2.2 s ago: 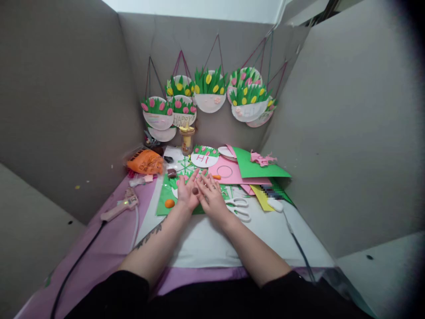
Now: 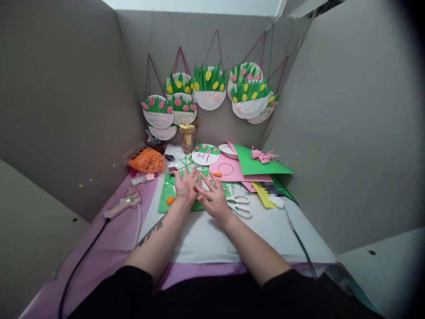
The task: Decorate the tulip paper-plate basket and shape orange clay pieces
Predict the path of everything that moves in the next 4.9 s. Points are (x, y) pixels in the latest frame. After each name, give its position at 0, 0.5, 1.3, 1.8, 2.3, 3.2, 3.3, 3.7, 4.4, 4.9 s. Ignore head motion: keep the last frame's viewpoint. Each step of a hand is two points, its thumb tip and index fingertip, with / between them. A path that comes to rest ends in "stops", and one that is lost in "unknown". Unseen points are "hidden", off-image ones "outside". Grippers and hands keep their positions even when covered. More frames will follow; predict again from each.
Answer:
left hand: (174, 172)/(189, 165) (177, 171)/(193, 166) (173, 170)/(189, 165) (165, 169)/(181, 159) (165, 168)/(180, 157) (171, 169)/(183, 157) (173, 169)/(186, 157) (172, 169)/(185, 157) (164, 169)/(174, 156) (170, 170)/(181, 157)
right hand: (197, 196)/(194, 184) (195, 193)/(195, 179) (190, 200)/(190, 181) (189, 205)/(188, 185) (188, 206)/(189, 182) (188, 208)/(193, 178) (190, 207)/(197, 177) (190, 204)/(195, 177) (185, 219)/(189, 186) (190, 217)/(192, 184)

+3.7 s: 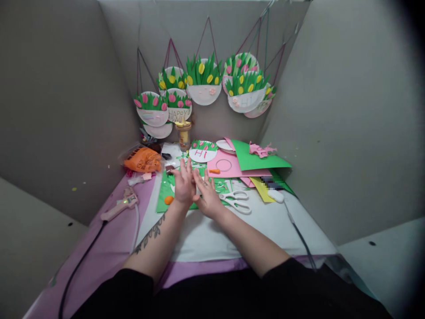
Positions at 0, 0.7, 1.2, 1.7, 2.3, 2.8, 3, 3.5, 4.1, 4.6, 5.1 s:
brown clay piece: hidden hidden hidden hidden (193, 190) (210, 179) stops
left hand: (168, 168)/(181, 155) (159, 168)/(170, 155) (166, 169)/(177, 155) (173, 172)/(185, 157) (177, 170)/(192, 164) (210, 179)/(211, 181) stops
right hand: (188, 203)/(192, 175) (183, 219)/(186, 185) (187, 217)/(189, 183) (194, 206)/(195, 176) (196, 193)/(199, 174) (213, 178)/(216, 170) (212, 178)/(213, 169) (213, 176)/(212, 171) (214, 176)/(212, 173) stops

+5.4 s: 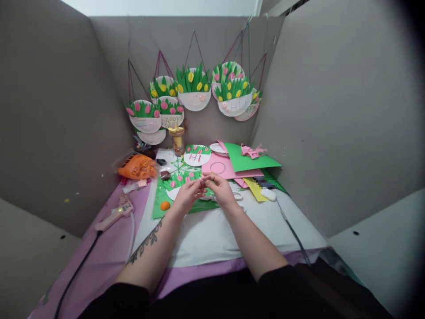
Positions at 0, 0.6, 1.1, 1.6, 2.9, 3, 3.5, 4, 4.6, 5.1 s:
brown clay piece: (203, 181) (205, 178) (207, 177) (205, 180) (194, 190) (194, 190) (194, 191) (195, 190) (197, 191) (198, 188)
round orange clay cap: (165, 206) (165, 206) (167, 206) (166, 205) (190, 191) (190, 191) (190, 190) (191, 190) (190, 189) (194, 186)
left hand: (202, 182)/(206, 183) (203, 185)/(205, 181) (168, 205)/(170, 197) (170, 206)/(171, 202) (188, 190)/(187, 185) (188, 190)/(187, 185) (190, 192)/(189, 185) (190, 192)/(190, 185) (188, 189)/(189, 186) (185, 187)/(187, 181)
right hand: (205, 181)/(203, 180) (205, 181)/(203, 178) (206, 181)/(207, 174) (203, 184)/(203, 180) (196, 193)/(193, 191) (196, 193)/(193, 191) (196, 194)/(192, 193) (196, 193)/(192, 192) (195, 193)/(194, 190) (197, 188)/(198, 186)

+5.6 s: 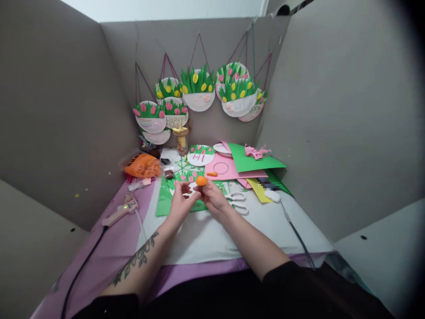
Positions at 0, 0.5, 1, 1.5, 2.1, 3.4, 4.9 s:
brown clay piece: (201, 189) (211, 181) (206, 185) stops
round orange clay cap: (201, 182) (210, 174) (205, 177) (206, 172) (207, 174) stops
left hand: (199, 192)/(191, 183) (211, 179)/(209, 188) (205, 179)/(205, 184) (204, 179)/(205, 183) (204, 180)/(205, 181) (207, 183)/(207, 182) (203, 179)/(205, 180)
right hand: (204, 184)/(200, 181) (211, 176)/(213, 165) (204, 181)/(204, 177) (205, 180)/(204, 180) (204, 181)/(204, 176) (208, 182)/(206, 171) (207, 182)/(209, 173)

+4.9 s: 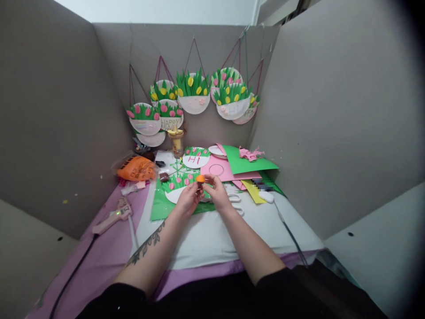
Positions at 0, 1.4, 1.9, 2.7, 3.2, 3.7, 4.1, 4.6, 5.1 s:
left hand: (199, 182)/(201, 183) (204, 186)/(201, 181) (204, 186)/(202, 183) (200, 185)/(192, 173) (200, 185)/(191, 173) (199, 182)/(197, 183) (200, 184)/(196, 180) (200, 183)/(200, 181) (202, 185)/(202, 181)
right hand: (204, 185)/(205, 176) (202, 184)/(203, 182) (203, 184)/(203, 184) (201, 187)/(198, 183) (201, 186)/(198, 183) (203, 184)/(200, 182) (203, 183)/(201, 180) (206, 182)/(207, 183) (207, 181)/(208, 183)

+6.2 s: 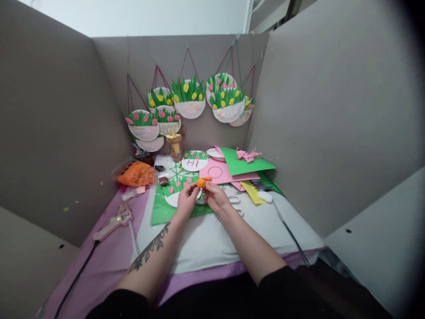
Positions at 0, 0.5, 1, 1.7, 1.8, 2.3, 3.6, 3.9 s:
left hand: (200, 187)/(200, 184) (199, 186)/(197, 181) (201, 186)/(197, 180) (200, 188)/(198, 181) (201, 187)/(199, 181) (199, 186)/(198, 183) (199, 186)/(199, 195) (199, 186)/(200, 191)
right hand: (205, 183)/(206, 185) (204, 183)/(205, 184) (200, 186)/(200, 185) (201, 187)/(200, 186) (201, 186)/(201, 186) (202, 185)/(202, 186) (204, 193)/(203, 178) (204, 193)/(202, 180)

